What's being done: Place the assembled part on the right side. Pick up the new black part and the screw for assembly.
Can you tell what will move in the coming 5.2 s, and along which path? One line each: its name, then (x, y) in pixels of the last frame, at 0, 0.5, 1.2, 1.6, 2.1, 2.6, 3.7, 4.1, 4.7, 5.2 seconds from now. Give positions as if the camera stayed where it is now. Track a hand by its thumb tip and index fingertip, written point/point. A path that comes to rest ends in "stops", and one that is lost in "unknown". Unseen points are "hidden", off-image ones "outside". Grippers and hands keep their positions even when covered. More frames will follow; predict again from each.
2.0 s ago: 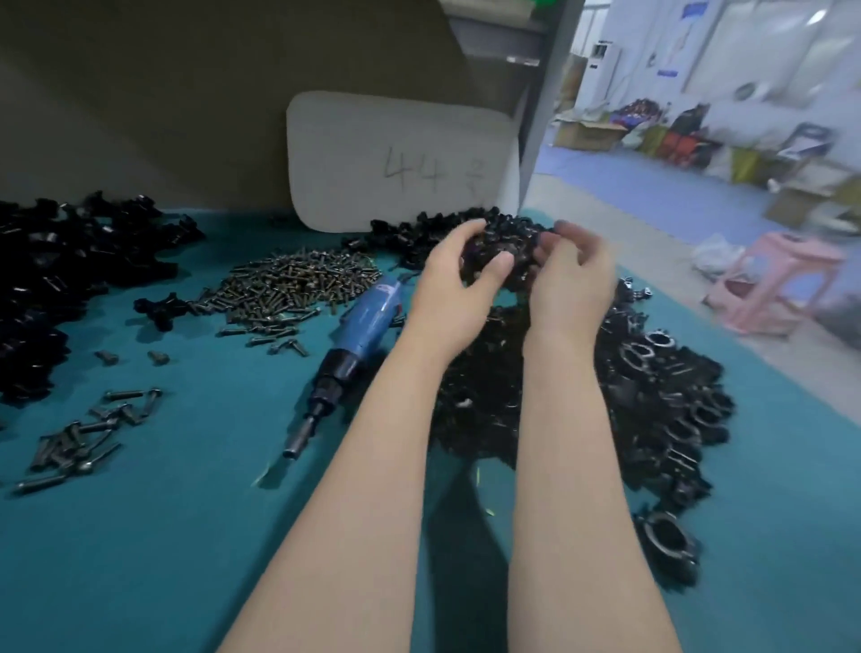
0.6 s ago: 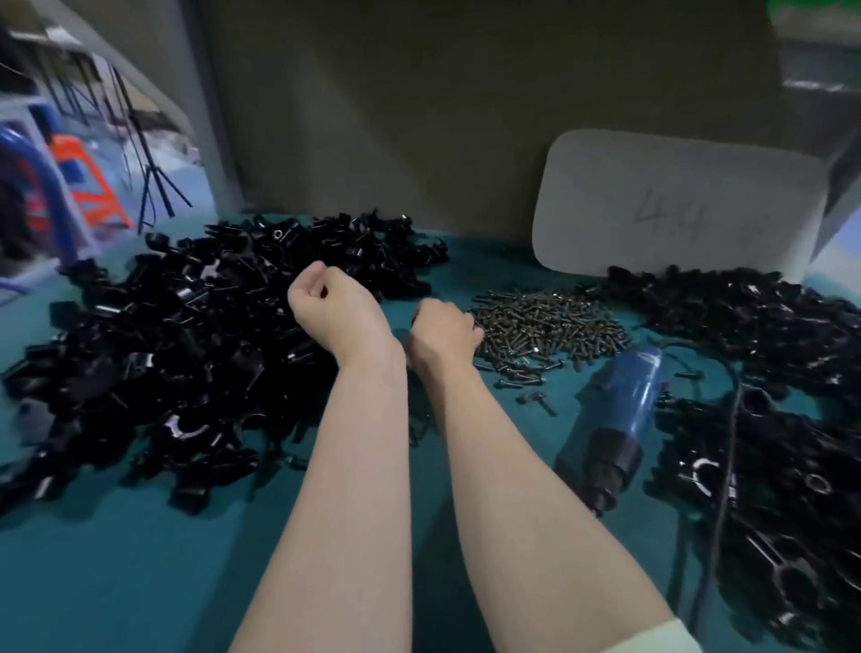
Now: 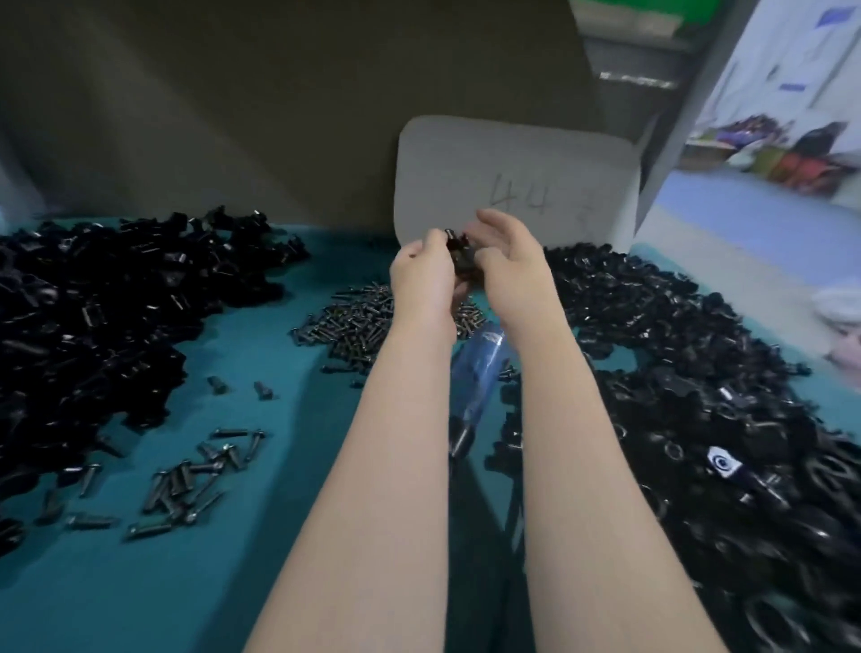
black clamp body: (461, 256) (482, 261) (498, 266) (471, 281) (367, 341) (374, 353) (358, 350) (353, 354) (328, 358) (368, 330)
black clamp cap: hidden hidden hidden (555, 273) (397, 321) (412, 340) (388, 322) (386, 333) (363, 346) (392, 318)
left hand: (439, 242)/(453, 244) (497, 270)/(493, 258) (508, 257)/(511, 265) (462, 271)/(457, 263) (366, 327)/(384, 305) (375, 329)/(346, 299) (338, 315)/(358, 296) (361, 318)/(371, 319) (345, 323)/(337, 319) (400, 312)/(381, 285)
right hand: (485, 255)/(479, 215) (549, 290)/(537, 258) (526, 298)/(542, 319) (543, 266)/(558, 260) (400, 323)/(394, 299) (414, 302)/(394, 319) (393, 325)/(396, 295) (394, 346)/(367, 298) (372, 352)/(369, 323) (382, 327)/(402, 316)

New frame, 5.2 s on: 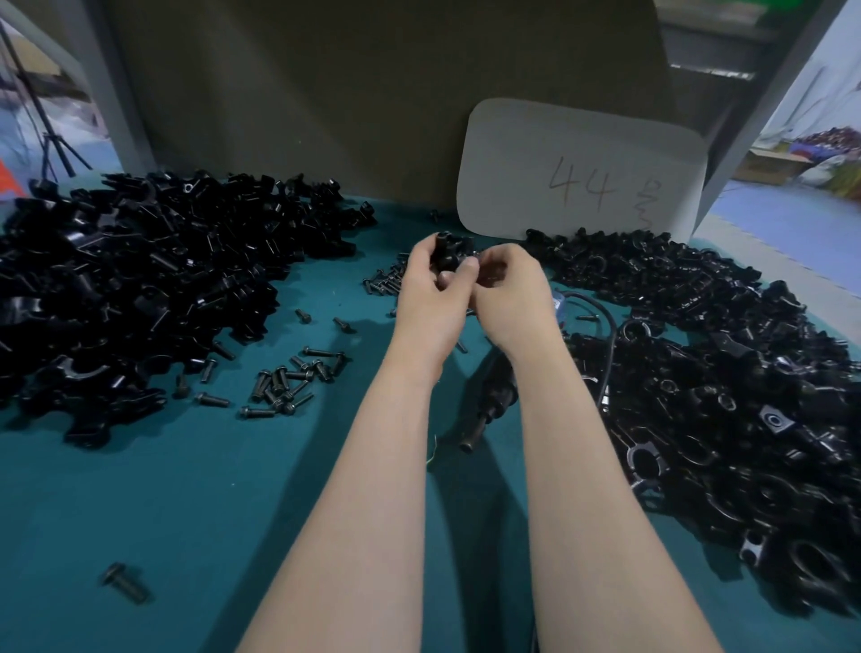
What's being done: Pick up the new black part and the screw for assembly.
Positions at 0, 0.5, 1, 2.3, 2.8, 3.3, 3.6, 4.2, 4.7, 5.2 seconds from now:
black clamp body: (451, 256) (451, 255) (400, 277) (444, 273) (440, 273) (418, 284) (435, 287) (443, 290) (450, 285) (406, 291)
black clamp cap: (461, 263) (462, 258) (410, 283) (455, 274) (450, 276) (425, 288) (442, 287) (448, 290) (454, 288) (413, 293)
metal screw: hidden hidden (460, 314) hidden hidden (469, 275) (459, 274) (460, 282) hidden hidden
left hand: (470, 257)/(453, 233) (465, 256)/(457, 234) (393, 261)/(406, 273) (457, 265)/(448, 262) (458, 274)/(437, 259) (439, 273)/(425, 274) (456, 275)/(445, 284) (461, 285)/(444, 298) (456, 278)/(444, 300) (407, 271)/(405, 279)
right hand: (452, 269)/(471, 262) (451, 259)/(454, 251) (463, 321)/(460, 307) (442, 278)/(445, 278) (442, 285)/(440, 281) (484, 272)/(461, 264) (468, 266)/(463, 264) (465, 273)/(459, 271) (472, 255)/(477, 289) (439, 341)/(432, 326)

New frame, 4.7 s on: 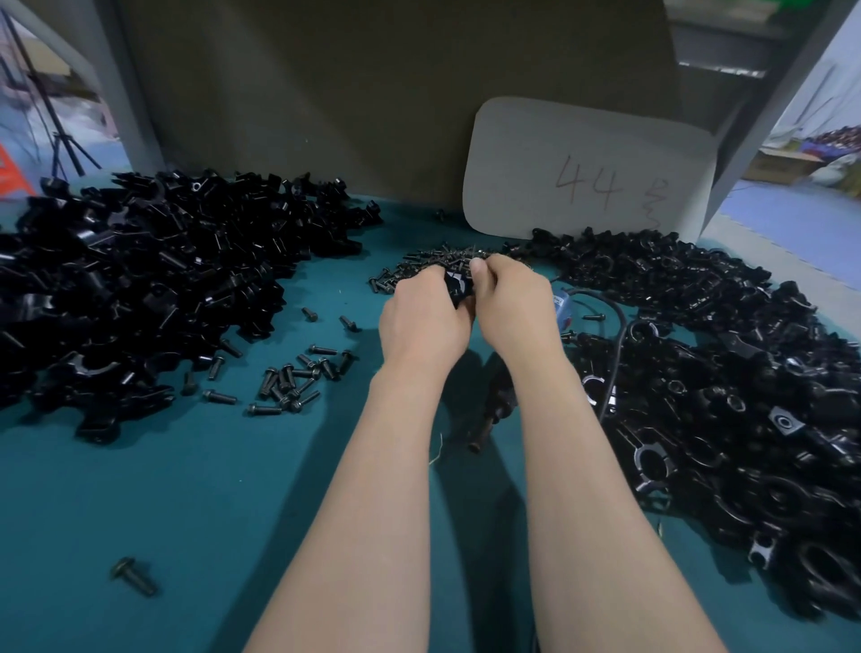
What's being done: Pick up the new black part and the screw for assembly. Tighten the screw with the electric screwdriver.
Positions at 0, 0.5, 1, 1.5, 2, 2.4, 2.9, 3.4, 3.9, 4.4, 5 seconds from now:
blue electric screwdriver: (504, 382) (504, 382) (504, 382) (504, 382) (504, 382) (504, 382) (504, 382) (504, 382) (504, 382) (516, 356) (560, 271)
black clamp body: (456, 284) (412, 290) (411, 283) (422, 276) (413, 272) (421, 267) (426, 265) (423, 263) (422, 268) (428, 294) (403, 294)
black clamp cap: (460, 287) (418, 292) (419, 287) (431, 285) (421, 276) (424, 274) (429, 272) (426, 270) (424, 275) (433, 298) (413, 301)
metal screw: hidden (442, 308) (463, 275) (446, 280) (444, 280) hidden hidden hidden hidden (441, 291) hidden
left hand: (462, 277)/(450, 298) (413, 270)/(411, 278) (418, 266)/(425, 279) (435, 267)/(432, 274) (435, 268)/(433, 267) (441, 262)/(438, 254) (448, 256)/(429, 244) (444, 256)/(435, 245) (446, 273)/(441, 262) (432, 274)/(431, 282) (422, 284)/(405, 295)
right hand: (478, 254)/(483, 288) (445, 340)/(437, 325) (471, 272)/(462, 265) (455, 271)/(452, 267) (447, 279)/(439, 285) (452, 264)/(454, 304) (457, 274)/(449, 283) (462, 262)/(452, 297) (452, 272)/(456, 299) (488, 329)/(554, 301) (558, 237)/(572, 235)

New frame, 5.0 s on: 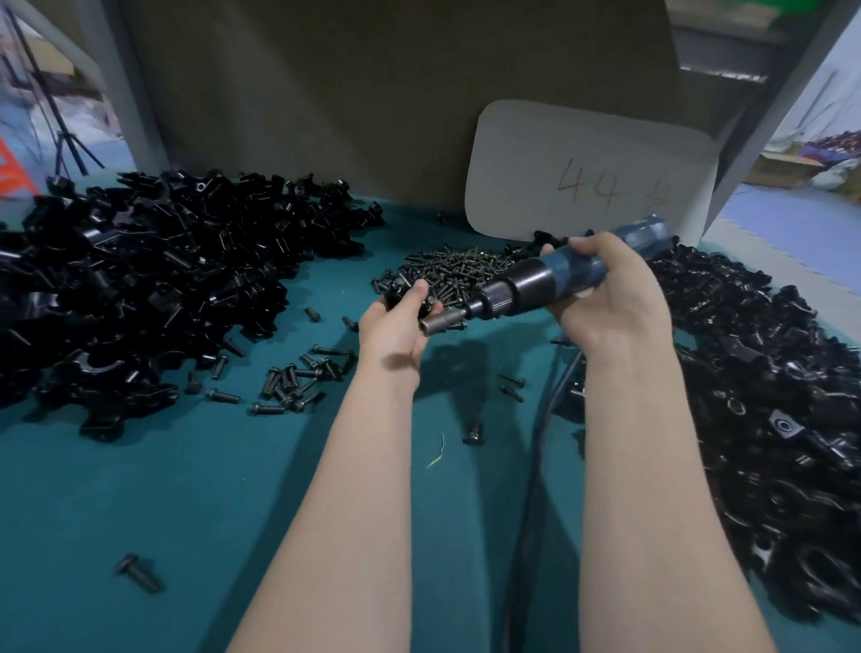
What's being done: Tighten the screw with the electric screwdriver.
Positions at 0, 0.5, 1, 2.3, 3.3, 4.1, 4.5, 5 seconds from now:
blue electric screwdriver: (562, 273) (598, 286) (603, 287) (604, 274) (616, 246) (636, 252) (638, 237) (623, 229)
black clamp body: (406, 295) (411, 308) (419, 311) (415, 311) hidden (407, 294) (406, 292) (400, 289)
left hand: (425, 285)/(408, 296) (429, 303)/(421, 317) (435, 310)/(420, 321) (432, 307)/(413, 315) (445, 341)/(418, 351) (410, 271)/(411, 287) (414, 282)/(414, 289) (415, 283)/(415, 288)
right hand: (561, 240)/(574, 237) (665, 227)/(638, 255) (662, 236)/(633, 269) (637, 236)/(630, 255) (633, 199)/(617, 197) (663, 201)/(648, 213) (667, 193)/(651, 212) (644, 190)/(644, 210)

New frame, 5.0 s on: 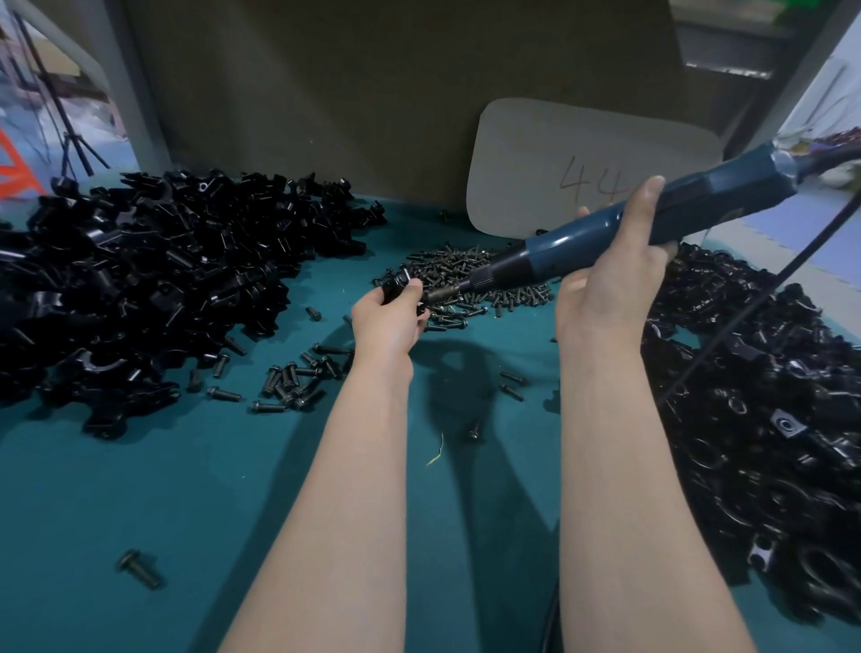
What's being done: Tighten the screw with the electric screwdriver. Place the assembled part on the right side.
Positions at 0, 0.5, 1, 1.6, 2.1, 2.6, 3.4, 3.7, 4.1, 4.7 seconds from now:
blue electric screwdriver: (622, 228) (613, 225) (603, 210) (594, 197) (588, 187) (604, 133) (549, 323) (528, 321) (570, 316) (530, 340)
black clamp body: (400, 288) (396, 290) (391, 288) (388, 288) (386, 287) (439, 331) (502, 431) (503, 436) (550, 358) (759, 394)
black clamp cap: (408, 294) (404, 295) (398, 293) (395, 293) (393, 293) (449, 327) (480, 436) (482, 437) (552, 367) hidden
left hand: (415, 282)/(415, 288) (412, 284)/(414, 290) (404, 278)/(406, 289) (401, 282)/(402, 293) (397, 278)/(396, 294) (394, 317)/(415, 311) (513, 366)/(476, 363) (547, 430)/(529, 403) (573, 313)/(547, 325) (771, 373)/(714, 354)
right hand: (643, 188)/(644, 208) (624, 187)/(633, 202) (597, 181)/(631, 191) (569, 174)/(612, 182) (554, 168)/(593, 169) (578, 128)/(591, 89) (536, 295)/(602, 283) (535, 319)/(565, 290) (597, 252)/(586, 273) (797, 402)/(798, 387)

